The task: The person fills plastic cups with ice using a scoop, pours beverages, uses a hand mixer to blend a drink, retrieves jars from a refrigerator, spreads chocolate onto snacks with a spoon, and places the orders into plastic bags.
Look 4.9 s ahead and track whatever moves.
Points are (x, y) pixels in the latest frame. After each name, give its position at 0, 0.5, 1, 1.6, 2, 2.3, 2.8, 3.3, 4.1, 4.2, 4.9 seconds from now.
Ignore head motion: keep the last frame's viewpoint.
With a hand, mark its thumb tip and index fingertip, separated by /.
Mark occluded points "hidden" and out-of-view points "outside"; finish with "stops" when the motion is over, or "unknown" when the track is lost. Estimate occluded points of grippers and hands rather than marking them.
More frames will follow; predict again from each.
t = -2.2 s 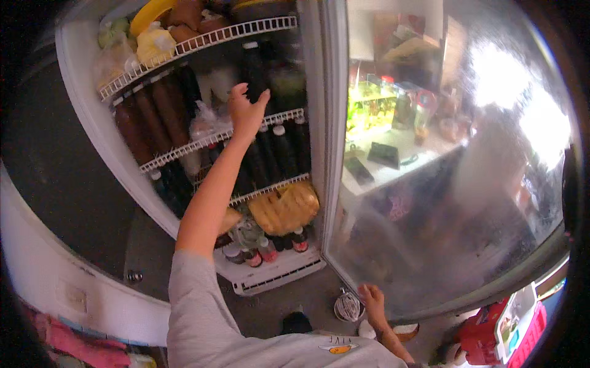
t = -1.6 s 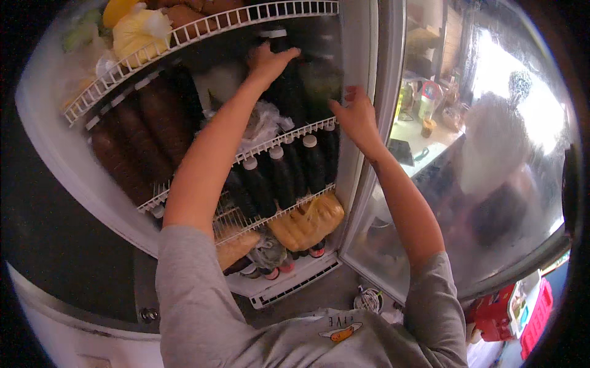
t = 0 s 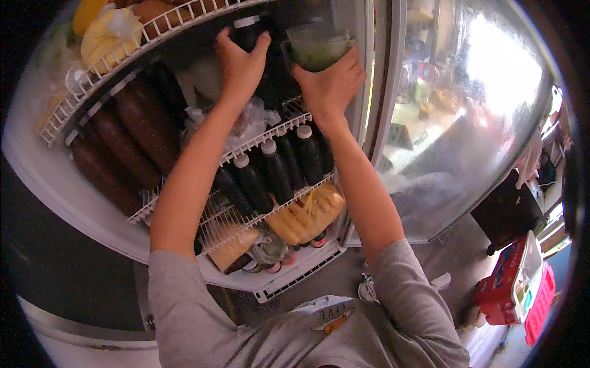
clear pitcher of green liquid: (319, 51) (385, 89) (415, 132) (438, 147) (434, 150) (425, 150) (419, 134) (354, 78) (301, 64) (304, 62) hidden
chocolate jar with handle: hidden hidden hidden hidden (282, 58) (289, 66) (306, 60) (274, 121) (211, 265) (213, 270) outside
round brown jar lid: hidden hidden hidden hidden (283, 46) (290, 50) (306, 33) (258, 57) (166, 251) (167, 257) outside
glass refrigerator door: (461, 120) (461, 120) (461, 120) (461, 120) (461, 120) (461, 120) (461, 120) (461, 120) (461, 120) (461, 120) (381, 118)
left hand: (260, 37)/(235, 31) (308, 83)/(288, 70) (297, 67)/(255, 62) (291, 66)/(253, 64) (302, 67)/(263, 58) (307, 68)/(274, 56) (325, 58)/(310, 42) (282, 123)/(263, 83) (207, 283)/(175, 231) (211, 286)/(175, 234) (342, 366)/(273, 360)
right hand: (299, 69)/(355, 50) (362, 98)/(418, 79) (403, 154)/(455, 126) (422, 168)/(468, 140) (419, 174)/(465, 142) (407, 177)/(456, 140) (400, 156)/(454, 126) (336, 94)/(391, 75) (286, 85)/(326, 67) (287, 84)/(328, 65) (472, 122)/(469, 127)

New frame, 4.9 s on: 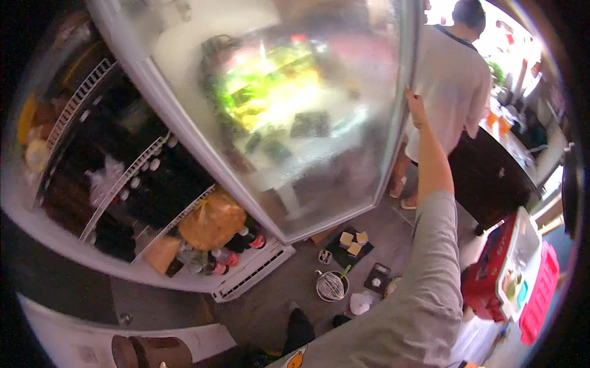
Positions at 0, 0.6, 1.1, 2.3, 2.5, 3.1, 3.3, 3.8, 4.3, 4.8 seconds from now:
chocolate jar with handle: (161, 353) outside outside (521, 173) (508, 151) (487, 116) (483, 115) (483, 118) (485, 116) (482, 122)
round brown jar lid: (124, 353) outside outside (520, 165) (513, 146) (506, 145) (505, 142) (506, 136) stops
glass refrigerator door: (295, 110) (354, 191) (331, 361) (558, 193) hidden hidden hidden hidden hidden hidden
left hand: (164, 350)/(129, 330) outside outside (519, 181)/(515, 160) (510, 164)/(504, 146) (489, 126)/(480, 113) (485, 125)/(475, 113) (487, 127)/(475, 117) (486, 127)/(475, 117) (483, 129)/(476, 122)
right hand: (404, 88)/(408, 94) (442, 179)/(453, 172) outside (536, 185)/(543, 170) (515, 151)/(518, 137) (502, 149)/(507, 146) (502, 148)/(507, 143) (487, 119)/(489, 120) (490, 120)/(488, 117) (489, 120)/(487, 115)

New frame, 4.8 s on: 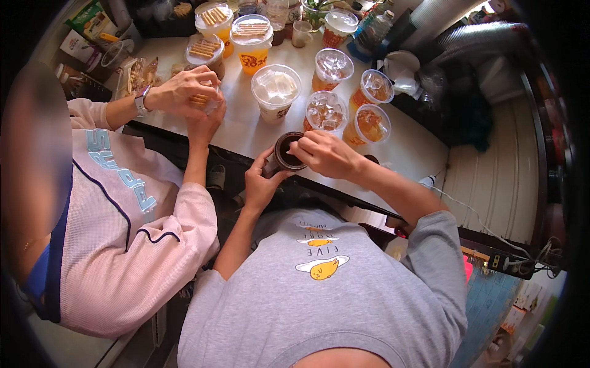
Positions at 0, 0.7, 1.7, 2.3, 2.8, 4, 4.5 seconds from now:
chocolate jar with handle: (289, 154) (289, 155) (289, 156) (288, 157) (291, 157) (282, 158) (253, 147)
dark wooden spoon: (292, 150) (293, 146) (291, 148) hidden hidden hidden (258, 137)
left hand: (291, 172)/(277, 148) (295, 171)/(278, 152) (293, 173)/(282, 179) (294, 172)/(288, 173) (293, 173)/(284, 180) (280, 176)/(277, 179) (250, 168)/(244, 186)
right hand: (304, 158)/(296, 149) (304, 148)/(298, 143) (301, 156)/(303, 151) (295, 159)/(294, 153) (305, 154)/(301, 149) (299, 157)/(298, 149) (275, 147)/(274, 137)

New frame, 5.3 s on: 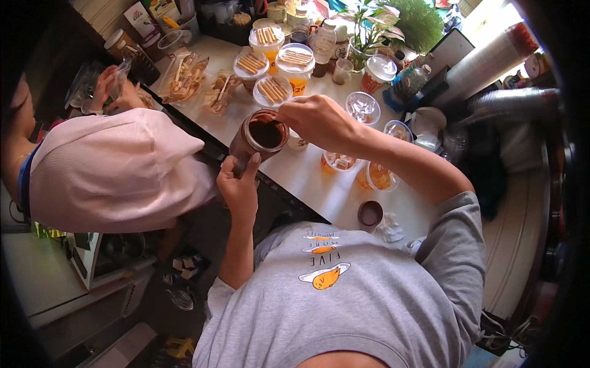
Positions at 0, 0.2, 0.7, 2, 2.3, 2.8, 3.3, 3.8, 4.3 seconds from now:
chocolate jar with handle: (258, 138) (254, 128) (261, 118) (266, 115) (270, 117) (260, 118) (263, 117) (269, 116) (262, 119)
dark wooden spoon: (275, 122) (280, 120) (293, 103) (297, 107) (300, 108) (323, 98) (315, 93) (301, 110) (306, 104)
left hand: (256, 156)/(247, 173) (261, 143)/(246, 160) (263, 128)/(249, 149) (271, 129)/(252, 148) (275, 129)/(254, 146) (259, 127)/(242, 150) (259, 127)/(242, 150) (279, 127)/(257, 145) (266, 129)/(247, 146)
right hand: (284, 122)/(282, 117) (287, 106)/(295, 115) (329, 84)/(333, 96) (305, 94)/(308, 98) (315, 92)/(317, 102) (359, 82)/(357, 89) (354, 99)/(357, 90) (312, 96)/(313, 106) (346, 87)/(346, 94)

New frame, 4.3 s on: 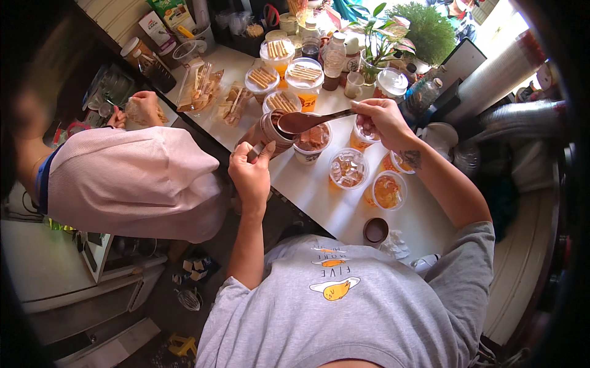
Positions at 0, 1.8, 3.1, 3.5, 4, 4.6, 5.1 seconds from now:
chocolate jar with handle: (270, 134) (271, 131) (259, 145) (279, 175) (315, 212) (391, 232) (467, 200)
round brown jar lid: (375, 230) (375, 230) (375, 230) (375, 230) (377, 225) (446, 238) (488, 197)
dark wooden spoon: (313, 120) (326, 115) (328, 112) (326, 142) (332, 212) (407, 229) hidden
left hand: (273, 145)/(255, 160) (269, 140)/(252, 160) (256, 153)/(240, 172) (265, 184)/(246, 197) (300, 216)/(279, 215) (380, 230)/(368, 230) (450, 183)/(449, 187)
right hand: (353, 103)/(354, 111) (364, 99)/(364, 106) (366, 105)/(363, 104) (374, 132)/(368, 136) (355, 228)/(378, 216) (439, 249)/(466, 224) (474, 209)/(496, 175)

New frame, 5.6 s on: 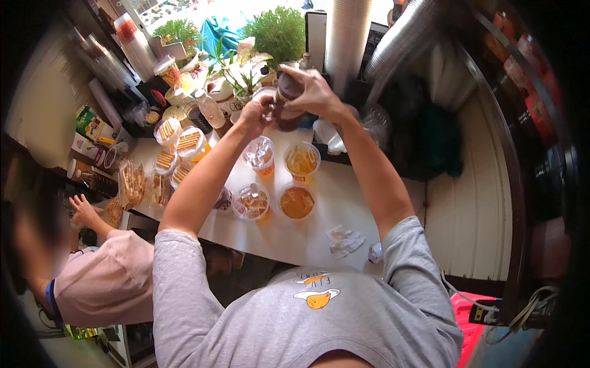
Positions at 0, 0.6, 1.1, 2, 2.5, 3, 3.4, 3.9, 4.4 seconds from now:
chocolate jar with handle: (289, 106) (294, 128) (287, 134) (297, 127) stops
round brown jar lid: (290, 85) (294, 114) (291, 114) (297, 115) stops
stack of round white paper sheets: (336, 118) (336, 118) (336, 118) (336, 118) (332, 122) (328, 99) (341, 96) (335, 110) (319, 116)
left hand: (271, 96)/(275, 98) (283, 127)/(284, 134) (290, 122)/(284, 120) (336, 249)/(346, 237) (329, 253)/(338, 242) (232, 215)/(202, 207) (232, 199)/(203, 190) (231, 205)/(203, 191) (178, 205)/(198, 202)
right hand: (288, 104)/(286, 66) (291, 133)/(289, 100) (290, 131)/(287, 98) (353, 243)/(350, 239) (337, 107)/(335, 104) (346, 89)/(341, 83) (353, 75)/(349, 73) (344, 92)/(333, 86) (227, 165)/(231, 168)

